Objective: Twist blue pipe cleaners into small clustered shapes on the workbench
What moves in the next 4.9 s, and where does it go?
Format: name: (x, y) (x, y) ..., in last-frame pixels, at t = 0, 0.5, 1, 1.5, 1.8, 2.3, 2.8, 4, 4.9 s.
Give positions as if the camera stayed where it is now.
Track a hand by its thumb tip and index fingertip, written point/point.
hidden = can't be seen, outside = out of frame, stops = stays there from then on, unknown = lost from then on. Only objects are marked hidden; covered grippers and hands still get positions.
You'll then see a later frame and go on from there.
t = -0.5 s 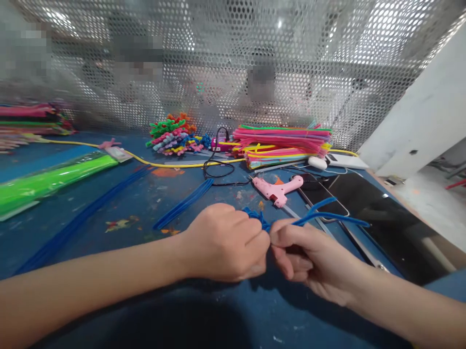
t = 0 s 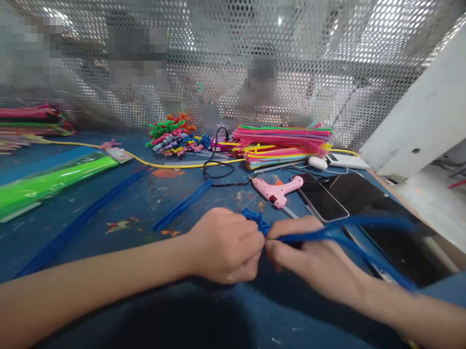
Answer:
blue pipe cleaner: (309, 236) (300, 220) (292, 207) (276, 213) (267, 237) (259, 242) (264, 226) stops
left hand: (260, 257)/(244, 263) (284, 269)/(251, 284) (264, 211)/(262, 208) (254, 202)/(252, 205) (258, 217)/(253, 217) (263, 215)/(260, 223) (268, 227)/(259, 235) (261, 238)/(270, 241) (269, 231)/(265, 225)
right hand: (271, 251)/(281, 272) (290, 267)/(297, 296) (273, 207)/(277, 223) (268, 215)/(265, 210) (269, 228)/(261, 227) (276, 247)/(256, 241) (267, 220)/(266, 221) (263, 221)/(275, 232) (263, 222)/(266, 232)

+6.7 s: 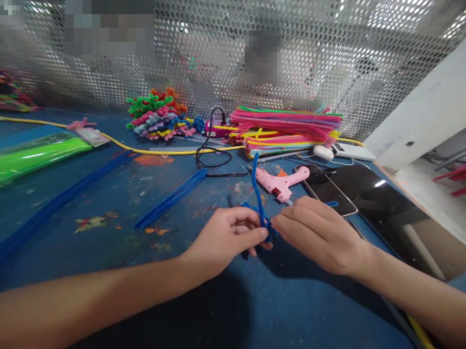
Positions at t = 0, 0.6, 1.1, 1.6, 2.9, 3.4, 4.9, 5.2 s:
blue pipe cleaner: (264, 223) (258, 217) (272, 223) (275, 226) (279, 232) (274, 250) (285, 207) (284, 207)
left hand: (271, 236)/(264, 234) (267, 223)/(263, 225) (260, 213)/(257, 217) (258, 217)/(267, 217) (272, 237)/(271, 234) (269, 266)/(270, 258) (262, 277)/(270, 185) (262, 276)/(271, 195)
right hand: (283, 231)/(277, 232) (271, 234)/(258, 229) (265, 237)/(276, 245) (272, 241)/(281, 248) (277, 243)/(281, 246) (272, 256)/(277, 259) (281, 214)/(288, 225) (281, 215)/(287, 225)

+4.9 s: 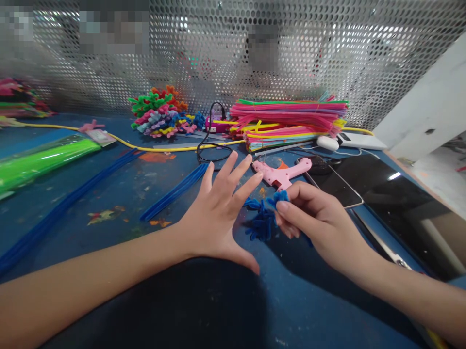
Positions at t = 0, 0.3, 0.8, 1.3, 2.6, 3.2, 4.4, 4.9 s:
blue pipe cleaner: (281, 198) (280, 198) (280, 198) (281, 199) (287, 190) (278, 185) (280, 315) (283, 343)
left hand: (260, 267)/(266, 175) (260, 266)/(269, 187) (262, 251)/(254, 213) (263, 275)/(276, 204) (252, 255)/(260, 201) (223, 182)/(234, 174) (276, 329)/(281, 289) (274, 332)/(276, 302)
right hand: (277, 205)/(284, 215) (277, 205)/(283, 215) (276, 206)/(283, 215) (277, 205)/(283, 214) (284, 196)/(288, 205) (276, 192)/(284, 200) (292, 340)/(286, 337) outside

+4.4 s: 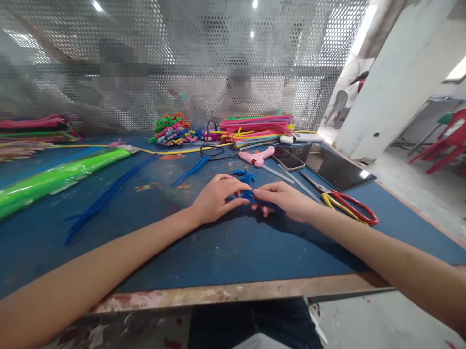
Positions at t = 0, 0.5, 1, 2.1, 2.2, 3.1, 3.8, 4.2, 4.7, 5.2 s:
blue pipe cleaner: (249, 196) (250, 201) (252, 208) (252, 194) (254, 197) (250, 207) (251, 198) (255, 207) (236, 209) (246, 203)
left hand: (248, 203)/(251, 192) (247, 203)/(249, 197) (248, 210)/(249, 210) (258, 201)/(252, 196) (254, 205)/(251, 199) (256, 221)/(250, 212) (249, 193)/(242, 208) (250, 211)/(248, 208) (252, 213)/(244, 226) (253, 218)/(245, 219)
right hand: (252, 193)/(253, 205) (254, 205)/(256, 214) (257, 213)/(265, 218) (261, 200)/(267, 209) (261, 203)/(267, 210) (257, 213)/(266, 219) (257, 203)/(259, 215) (261, 208)/(269, 212) (259, 216)/(268, 226) (258, 214)/(266, 219)

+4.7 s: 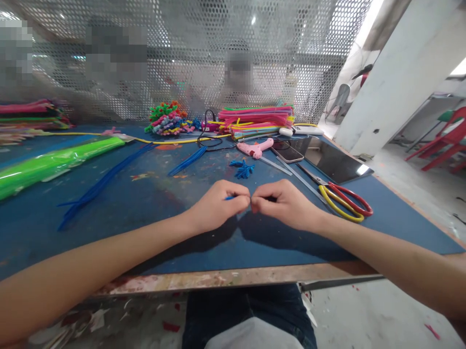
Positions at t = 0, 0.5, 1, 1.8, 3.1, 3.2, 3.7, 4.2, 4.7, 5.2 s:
blue pipe cleaner: (232, 198) (242, 192) (252, 187) (248, 189) (252, 184) (253, 182) (253, 180) (251, 179) (251, 180) (245, 174)
left hand: (247, 203)/(239, 215) (248, 207)/(240, 208) (255, 188)/(248, 199) (250, 182)/(247, 186) (256, 192)/(254, 197) (253, 186)/(252, 188) (255, 189)/(250, 190) (253, 186)/(249, 186) (259, 194)/(250, 194) (252, 184)/(244, 188)
right hand: (255, 206)/(263, 215) (253, 203)/(261, 208) (257, 193)/(266, 207) (254, 190)/(252, 192) (253, 188)/(255, 190) (255, 182)/(259, 188) (255, 181)/(258, 187) (258, 184)/(260, 187) (258, 189)/(257, 192) (255, 189)/(243, 188)

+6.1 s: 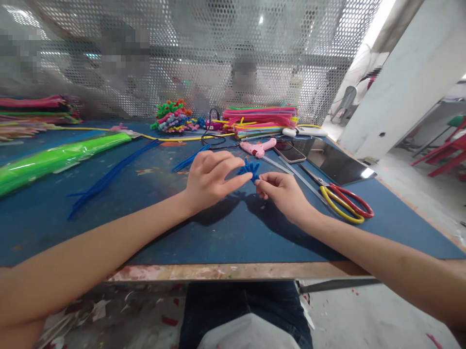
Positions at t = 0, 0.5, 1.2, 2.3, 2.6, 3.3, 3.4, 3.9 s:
left hand: (241, 179)/(248, 176) (252, 179)/(251, 182) (253, 180)/(248, 183) (252, 177)/(247, 184) (255, 182)/(248, 186) (260, 186)/(251, 194) (259, 186)/(252, 195) (258, 184)/(259, 178)
right hand: (254, 182)/(259, 192) (254, 183)/(257, 191) (251, 182)/(251, 193) (251, 187)/(247, 195) (253, 192)/(255, 201) (258, 192)/(265, 204) (256, 197)/(268, 206) (261, 184)/(272, 189)

